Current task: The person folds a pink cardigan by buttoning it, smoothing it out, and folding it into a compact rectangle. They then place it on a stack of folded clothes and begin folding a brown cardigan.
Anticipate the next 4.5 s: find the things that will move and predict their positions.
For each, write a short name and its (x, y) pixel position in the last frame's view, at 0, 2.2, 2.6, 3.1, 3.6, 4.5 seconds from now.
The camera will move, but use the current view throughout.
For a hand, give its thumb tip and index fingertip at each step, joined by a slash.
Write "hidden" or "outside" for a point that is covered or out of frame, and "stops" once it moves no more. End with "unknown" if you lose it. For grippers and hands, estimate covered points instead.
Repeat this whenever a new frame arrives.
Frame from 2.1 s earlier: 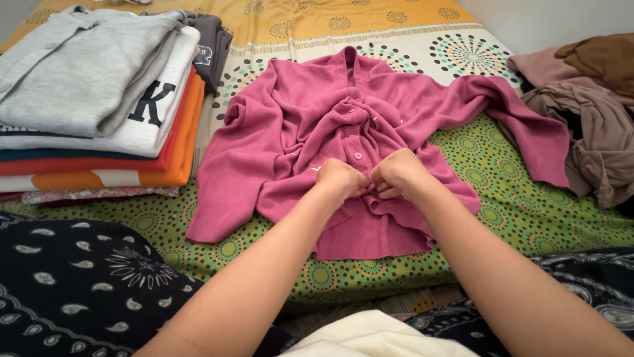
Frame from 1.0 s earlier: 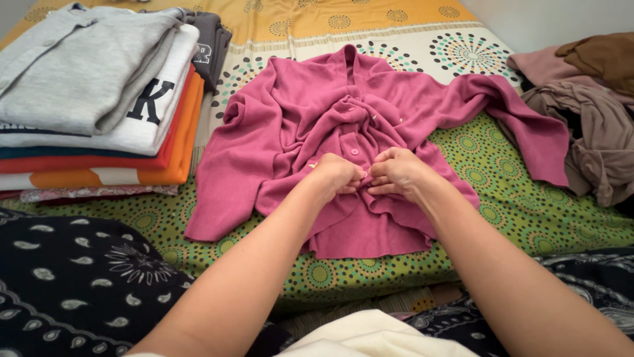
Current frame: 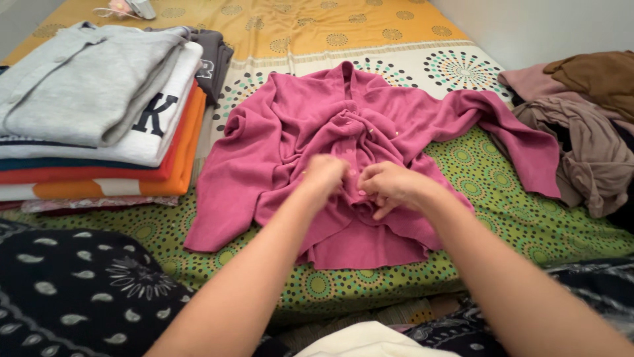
pink cardigan: (349, 149) outside outside (400, 91) (333, 106) (334, 114)
left hand: (348, 164)/(349, 172) (273, 12)/(271, 10) (271, 6)/(271, 6) (255, 34)/(265, 33) (259, 61)/(254, 56) (239, 197)/(257, 191)

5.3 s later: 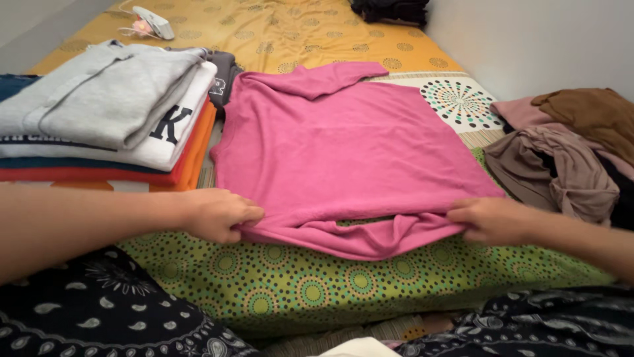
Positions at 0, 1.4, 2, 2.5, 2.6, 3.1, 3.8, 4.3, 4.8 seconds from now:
pink cardigan: (342, 154) (337, 154) (347, 166) (350, 172) (353, 172) (344, 167) (345, 175) (342, 162) (340, 172)
left hand: (236, 236)/(247, 223) (214, 232)/(227, 217) (224, 194)/(215, 186) (211, 166)/(209, 155) (211, 166)/(208, 155) (222, 110)/(219, 100) (218, 98)/(218, 93) (320, 112)/(320, 97) (255, 94)/(249, 81)
right hand: (469, 231)/(448, 218) (496, 208)/(463, 182) (502, 183)/(496, 175) (470, 147)/(488, 152) (478, 148)/(494, 153) (442, 123)/(461, 128) (424, 102)/(439, 109) (342, 120)/(339, 99) (399, 99)/(406, 90)

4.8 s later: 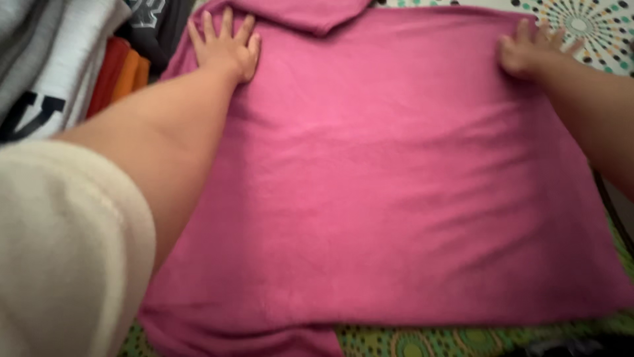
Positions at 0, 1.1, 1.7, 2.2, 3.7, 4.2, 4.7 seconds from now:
pink cardigan: (376, 154) (383, 156) (390, 169) (387, 178) (396, 162) (391, 185) (398, 142)
left hand: (256, 38)/(249, 14) (340, 183)/(327, 141) (288, 190)/(269, 152) (346, 226)/(349, 182) (236, 237)/(225, 187) (199, 298)/(247, 277) (160, 203)/(187, 176)
right hand: (488, 39)/(503, 19) (500, 187)/(522, 146) outside (555, 216)/(588, 192) (580, 218)/(614, 178) outside/(597, 258) outside

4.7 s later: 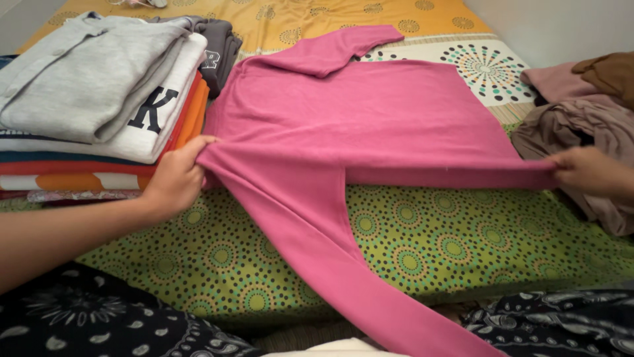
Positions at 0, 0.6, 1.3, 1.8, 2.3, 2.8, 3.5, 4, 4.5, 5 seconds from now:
pink cardigan: (362, 129) (353, 120) (349, 124) (350, 120) (354, 119) (356, 128) (360, 148) (360, 143) (361, 149) (360, 150)
left hand: (198, 161)/(217, 145) (222, 131)/(226, 127) (224, 129)/(217, 128) (231, 129)/(219, 127) (227, 140)/(213, 137) (226, 160)/(215, 144) (259, 179)/(264, 159) (367, 193)/(362, 159) (220, 181)/(208, 162) (219, 183)/(205, 185)
right hand: (552, 176)/(539, 171) (512, 131)/(515, 122) (414, 168)/(399, 172) (466, 97)/(471, 78) (492, 143)/(521, 144) (509, 151)/(530, 156) (506, 168)/(527, 153) (425, 184)/(429, 150) (502, 176)/(517, 149) (427, 195)/(418, 164)

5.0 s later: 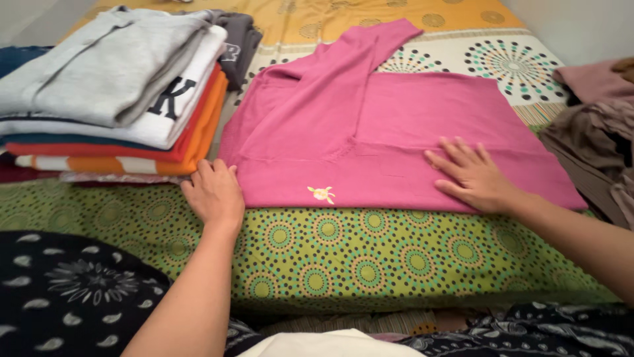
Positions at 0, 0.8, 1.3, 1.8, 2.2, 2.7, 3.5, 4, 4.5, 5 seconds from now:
pink cardigan: (374, 139) (377, 140) (375, 139) (373, 140) (374, 141) (374, 139) (361, 147) (362, 150) (366, 147) (378, 150)
left hand: (235, 169)/(221, 170) (243, 154)/(226, 159) (242, 154)/(225, 160) (235, 165)/(218, 172) (232, 179)/(215, 182) (369, 179)/(366, 151) (260, 177)/(242, 156) (250, 168)/(238, 167) (238, 174)/(236, 167) (244, 173)/(242, 165)
right hand: (443, 186)/(435, 154) (542, 156)/(542, 158) (559, 190)/(559, 193) (569, 183)/(570, 187) (566, 193)/(567, 196) (472, 159)/(477, 136) (496, 165)/(518, 141) (285, 154)/(253, 138) (349, 102)/(351, 99) (505, 115)/(506, 105)

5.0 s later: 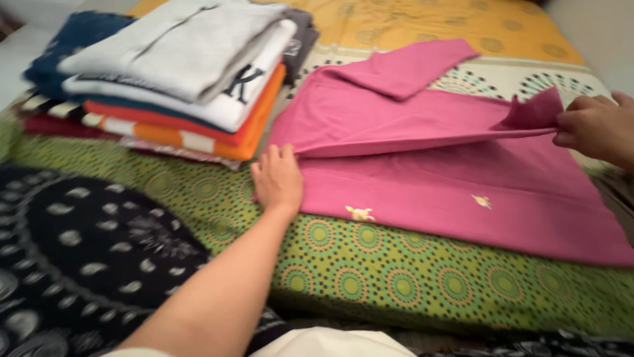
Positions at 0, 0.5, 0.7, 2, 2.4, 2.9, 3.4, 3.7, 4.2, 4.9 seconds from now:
left hand: (288, 161)/(288, 154) (291, 162)/(295, 152) (304, 169)/(296, 152) (334, 185)/(330, 167) (433, 194)/(433, 162) (437, 194)/(436, 160) (412, 172)/(411, 143) (399, 180)/(400, 146) (316, 212)/(354, 174) (333, 209)/(342, 171)
right hand: (557, 141)/(559, 132) (548, 175)/(555, 169) (550, 174)/(552, 170) (557, 193)/(575, 169) (555, 187)/(550, 178) (568, 176)/(577, 168) (518, 193)/(535, 163) (554, 211)/(577, 180) (592, 253)/(551, 197) (604, 247)/(574, 195)

